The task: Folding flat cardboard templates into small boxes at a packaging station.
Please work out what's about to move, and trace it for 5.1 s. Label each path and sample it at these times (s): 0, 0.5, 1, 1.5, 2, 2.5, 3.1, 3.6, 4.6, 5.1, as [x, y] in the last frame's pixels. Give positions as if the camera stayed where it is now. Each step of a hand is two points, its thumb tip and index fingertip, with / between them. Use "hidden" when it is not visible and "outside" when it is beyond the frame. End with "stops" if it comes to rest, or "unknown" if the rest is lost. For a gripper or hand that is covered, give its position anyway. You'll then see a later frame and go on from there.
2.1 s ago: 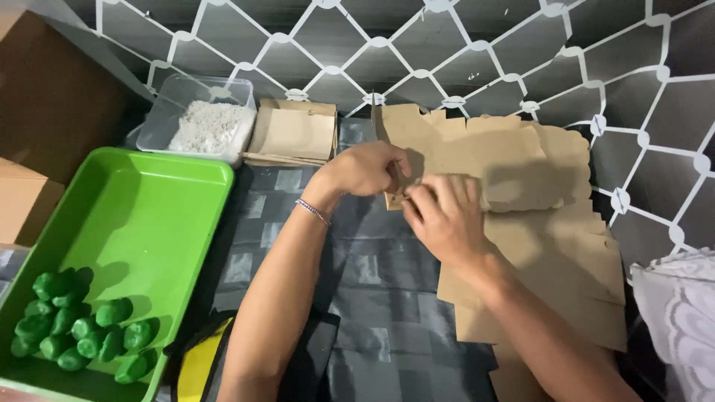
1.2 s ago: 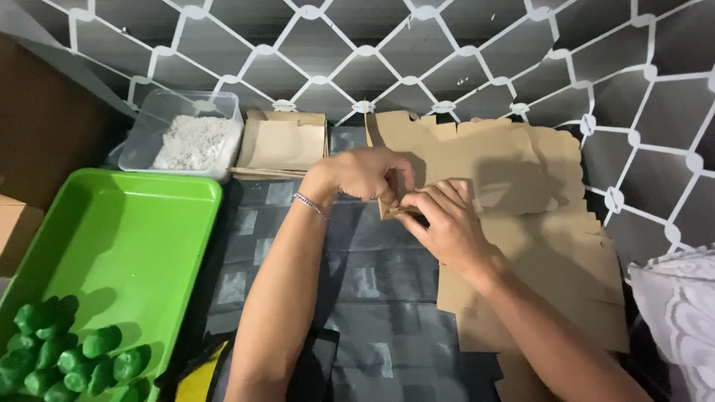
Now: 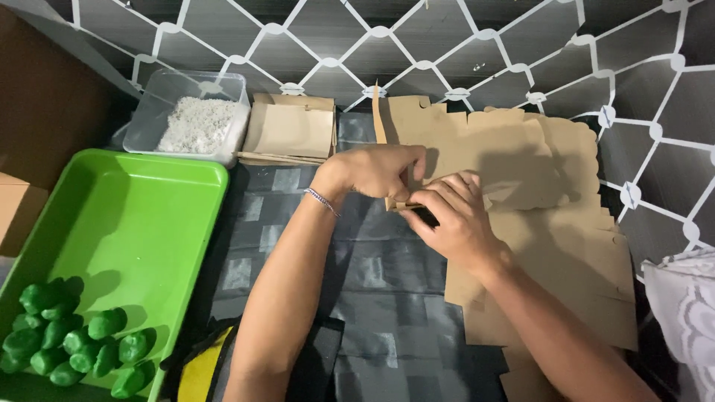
brown cardboard box template: [463, 152] [464, 153] [464, 154] [466, 151] [462, 153] [456, 141] [453, 134] stops
left hand: [403, 197]/[417, 179] [406, 197]/[413, 170] [397, 196]/[410, 178] [400, 196]/[417, 172] [400, 193]/[393, 190] [426, 192]/[421, 187] [441, 187]/[433, 188] [441, 187]/[442, 184] [448, 188]/[448, 183] [447, 172]/[442, 181]
right hand: [403, 201]/[413, 201] [405, 204]/[410, 204] [403, 201]/[407, 203] [417, 206]/[421, 192] [477, 198]/[486, 200] [474, 190]/[466, 176] [468, 199]/[455, 145] [482, 184]/[485, 182] [463, 187]/[466, 184] [463, 190]/[466, 197]

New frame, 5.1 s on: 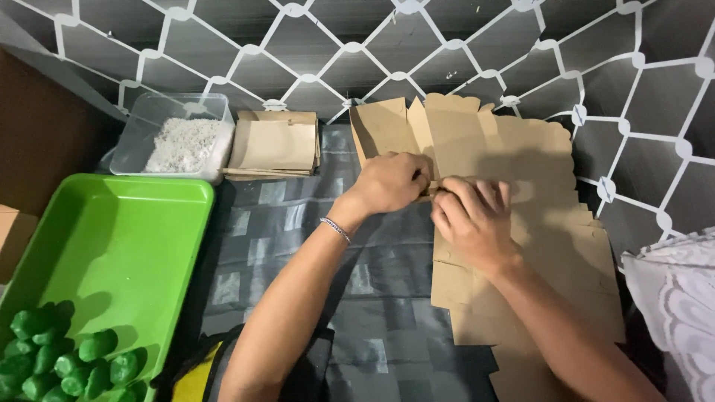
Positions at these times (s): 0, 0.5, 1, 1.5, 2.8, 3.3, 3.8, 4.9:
left hand: [425, 176]/[422, 185] [424, 175]/[424, 185] [425, 176]/[429, 181] [423, 177]/[429, 183] [427, 183]/[427, 191] [426, 182]/[430, 187] [418, 190]/[420, 193] [420, 148]/[418, 116]
right hand: [439, 192]/[443, 200] [441, 201]/[446, 213] [441, 193]/[443, 203] [439, 189]/[445, 199] [436, 195]/[437, 199] [435, 192]/[440, 188] [443, 203]/[441, 201] [437, 195]/[452, 165]

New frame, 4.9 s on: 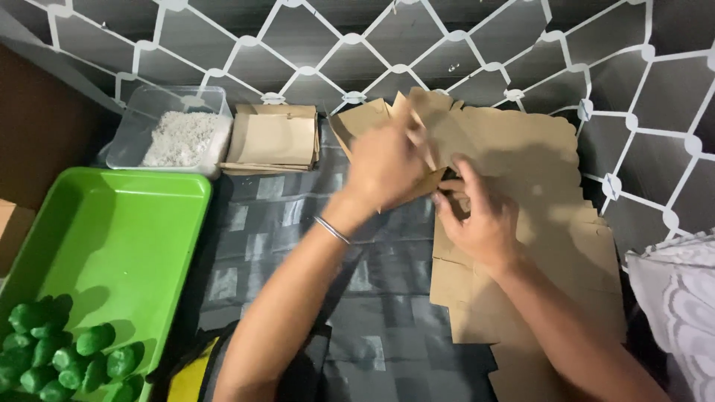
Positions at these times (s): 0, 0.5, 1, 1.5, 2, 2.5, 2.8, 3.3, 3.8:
brown cardboard box template: [422, 136] [413, 146] [425, 167] [405, 163] [414, 149] [409, 148] [378, 137] [380, 141] [372, 139]
left hand: [421, 141]/[419, 109] [345, 162]/[341, 149] [405, 185]/[394, 193] [447, 220]/[480, 184] [475, 232]/[485, 170] [437, 202]/[429, 204] [418, 183]/[412, 176] [416, 191]/[436, 183] [424, 186]/[432, 181]
right hand: [437, 190]/[453, 159] [443, 190]/[440, 180] [509, 172]/[478, 145] [485, 166]/[481, 141] [482, 159]/[500, 133] [490, 159]/[480, 149] [458, 194]/[455, 173] [484, 162]/[490, 159] [458, 185]/[455, 172]

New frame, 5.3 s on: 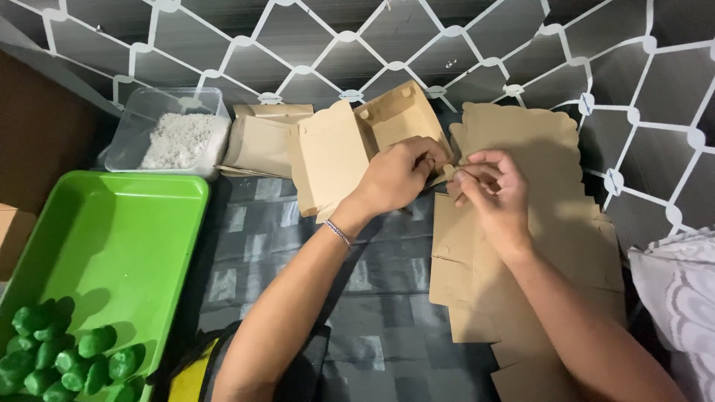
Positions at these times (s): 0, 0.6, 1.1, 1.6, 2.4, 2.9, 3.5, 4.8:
left hand: [431, 160]/[446, 162] [428, 162]/[439, 167] [429, 164]/[438, 170] [433, 169]/[439, 173] [437, 174]/[439, 172] [433, 171]/[438, 171] [426, 176]/[427, 180] [369, 211]/[371, 203]
right hand: [461, 175]/[473, 162] [452, 180]/[455, 170] [448, 180]/[451, 169] [444, 183]/[448, 173] [442, 188]/[446, 176] [442, 187]/[447, 173] [436, 199]/[435, 174] [429, 192]/[424, 187]

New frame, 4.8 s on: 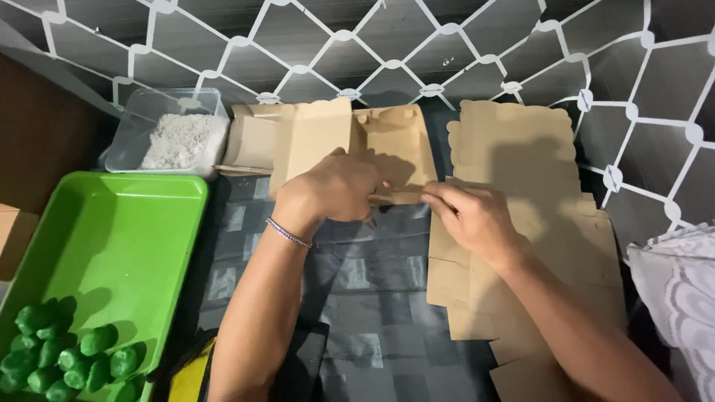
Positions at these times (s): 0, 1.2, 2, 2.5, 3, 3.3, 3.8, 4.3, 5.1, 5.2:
brown cardboard box template: [355, 150] [377, 137] [374, 142] [373, 145] [367, 171] [362, 175] [359, 175] [361, 182] stops
left hand: [366, 209]/[368, 201] [390, 171]/[390, 168] [390, 162]/[384, 140] [388, 164]/[387, 144] [413, 182]/[406, 187] [403, 188]/[408, 186] [398, 184]/[403, 176] [405, 178]/[415, 173] [411, 197]/[421, 182] [411, 197]/[420, 181]
right hand: [426, 190]/[421, 184] [433, 193]/[436, 190] [430, 189]/[429, 191] [423, 204]/[421, 209] [424, 198]/[431, 208] [414, 206]/[412, 201] [418, 205]/[418, 188] [424, 196]/[427, 182] stops

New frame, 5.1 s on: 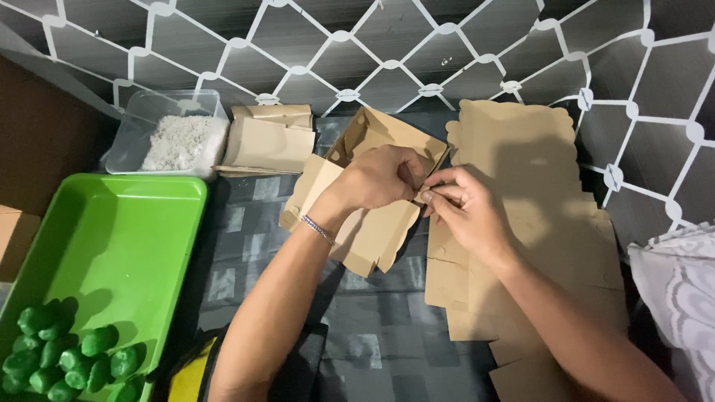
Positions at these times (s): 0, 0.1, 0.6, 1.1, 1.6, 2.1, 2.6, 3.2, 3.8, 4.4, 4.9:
brown cardboard box template: [364, 185] [364, 185] [362, 185] [364, 184] [367, 179] [361, 175] [356, 173] [385, 144] [377, 138] [388, 118] [393, 130]
left hand: [410, 197]/[420, 183] [410, 197]/[419, 181] [403, 191]/[414, 166] [404, 199]/[415, 179] [420, 206]/[423, 173] [402, 194]/[421, 161] [398, 195]/[419, 159] [352, 174]/[357, 134] [291, 173]/[298, 161] [345, 138]/[352, 106] [381, 143]/[389, 84]
right hand: [426, 195]/[428, 179] [426, 195]/[426, 178] [428, 204]/[418, 187] [418, 205]/[415, 193] [424, 203]/[418, 195] [456, 174]/[460, 150] [447, 180]/[444, 176] [457, 178]/[457, 171] [347, 195]/[342, 180] [374, 149]/[373, 136] [396, 117]/[394, 107]

